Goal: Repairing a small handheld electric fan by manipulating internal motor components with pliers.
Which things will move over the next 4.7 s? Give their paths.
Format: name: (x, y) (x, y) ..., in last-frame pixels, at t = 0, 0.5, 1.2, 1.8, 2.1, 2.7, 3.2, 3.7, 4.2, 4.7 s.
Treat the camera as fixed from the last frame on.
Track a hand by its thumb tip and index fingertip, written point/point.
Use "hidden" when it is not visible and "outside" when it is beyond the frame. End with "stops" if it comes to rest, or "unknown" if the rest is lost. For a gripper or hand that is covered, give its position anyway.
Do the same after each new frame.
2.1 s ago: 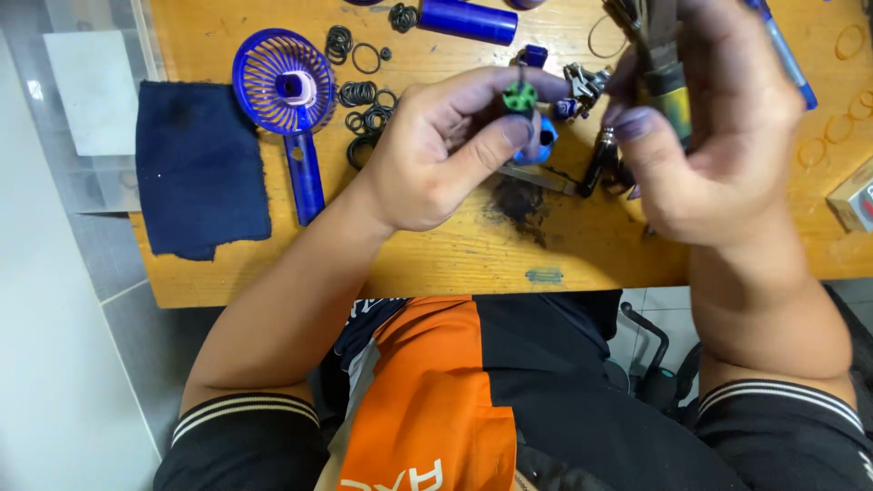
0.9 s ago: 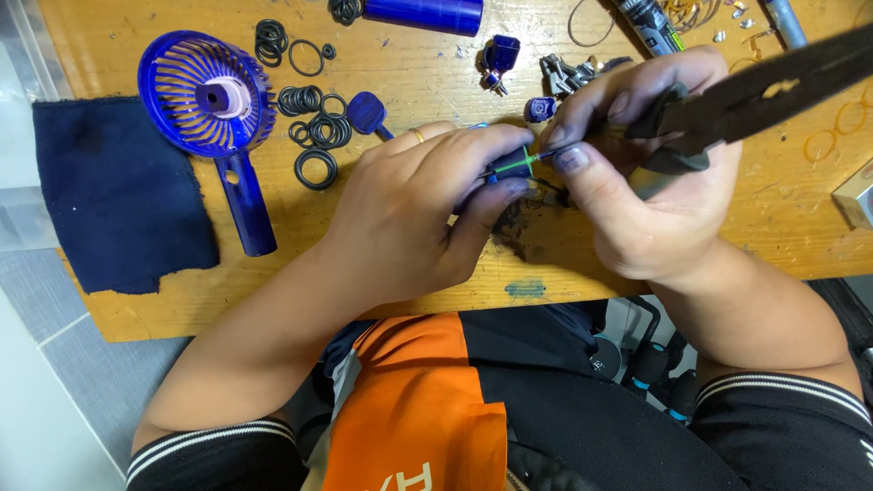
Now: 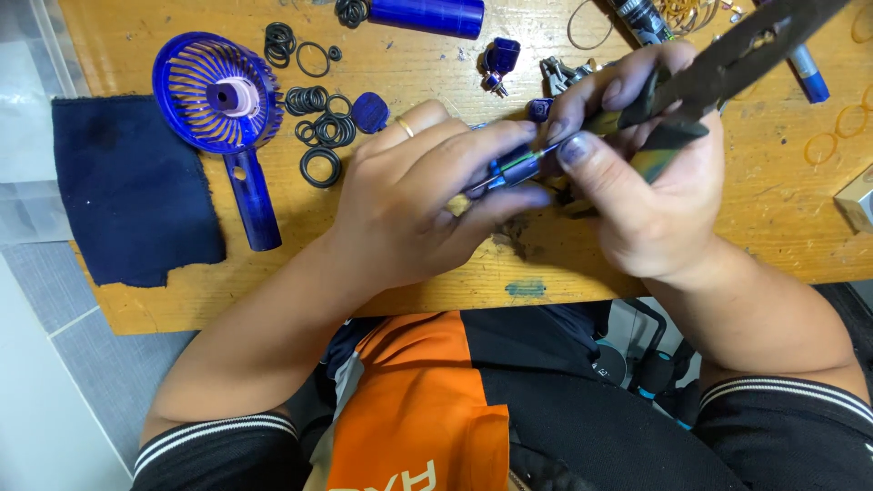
small green and dark motor rotor with shaft: (518, 166) (526, 197) (511, 186) (488, 171) (482, 163) (483, 150) (478, 141) (456, 118) (458, 129) (468, 138)
long-nose pliers with yellow and black handles: (666, 109) (634, 111) (636, 120) (612, 132) (593, 148) (565, 153) (572, 157) (578, 138) (567, 151) (574, 156)
left hand: (542, 196)/(528, 130) (546, 221)/(529, 165) (544, 209)/(515, 145) (539, 194)/(503, 130) (533, 188)/(494, 123) (524, 165)/(496, 123) (502, 149)/(500, 109) (472, 131)/(468, 79) (481, 142)/(474, 119) (481, 157)/(496, 127)
right hand: (569, 143)/(616, 102) (556, 159)/(580, 119) (583, 159)/(574, 91) (589, 161)/(620, 161) (586, 186)/(611, 166) (543, 179)/(579, 109) (545, 165)/(573, 92) (554, 165)/(603, 149) (559, 166)/(578, 103) (566, 173)/(574, 118)

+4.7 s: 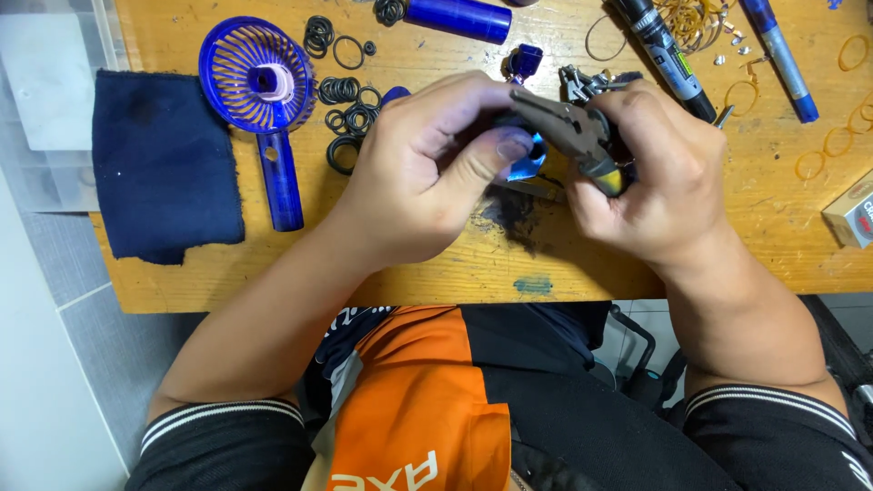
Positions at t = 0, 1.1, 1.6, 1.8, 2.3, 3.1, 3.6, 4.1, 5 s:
small green and dark motor rotor with shaft: (506, 121) (502, 129) (503, 116) (509, 115) (534, 110) (529, 116) (521, 109) (479, 107) (540, 152)
long-nose pliers with yellow and black handles: (592, 153) (583, 154) (585, 146) (584, 146) (597, 158) (589, 165) (588, 169) (852, 132) (818, 123)
left hand: (519, 138)/(531, 113) (505, 128)/(482, 121) (514, 128)/(525, 81) (510, 112)/(505, 93) (533, 138)/(501, 89) (526, 135)/(504, 98) (523, 133)/(495, 90) (500, 134)/(448, 119) (535, 166)/(562, 118)
right hand: (584, 168)/(593, 117) (581, 162)/(585, 115) (587, 159)/(588, 109) (583, 155)/(582, 116) (560, 181)/(554, 159) (554, 189)/(554, 176) (556, 199)/(545, 168) (776, 157)/(842, 59) (640, 153)/(659, 84)

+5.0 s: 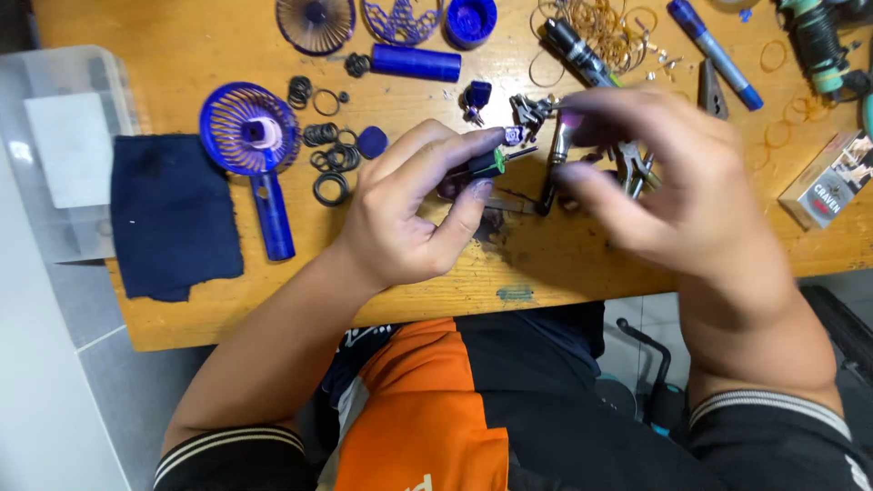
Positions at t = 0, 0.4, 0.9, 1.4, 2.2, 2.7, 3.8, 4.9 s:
small green and dark motor rotor with shaft: (484, 165) (494, 168) (497, 166) (498, 166) (493, 167) (501, 170) (510, 164) (436, 139)
left hand: (483, 177)/(497, 135) (489, 184)/(501, 134) (493, 182)/(500, 145) (497, 182)/(501, 136) (499, 175)/(493, 145) (493, 180)/(495, 162) (498, 178)/(501, 147) (446, 136)/(426, 130)
right hand: (573, 159)/(578, 101) (528, 156)/(526, 141) (531, 158)/(529, 147) (536, 169)/(531, 155) (519, 192)/(519, 173) (522, 188)/(521, 171) (534, 160)/(531, 149) (456, 25)/outside

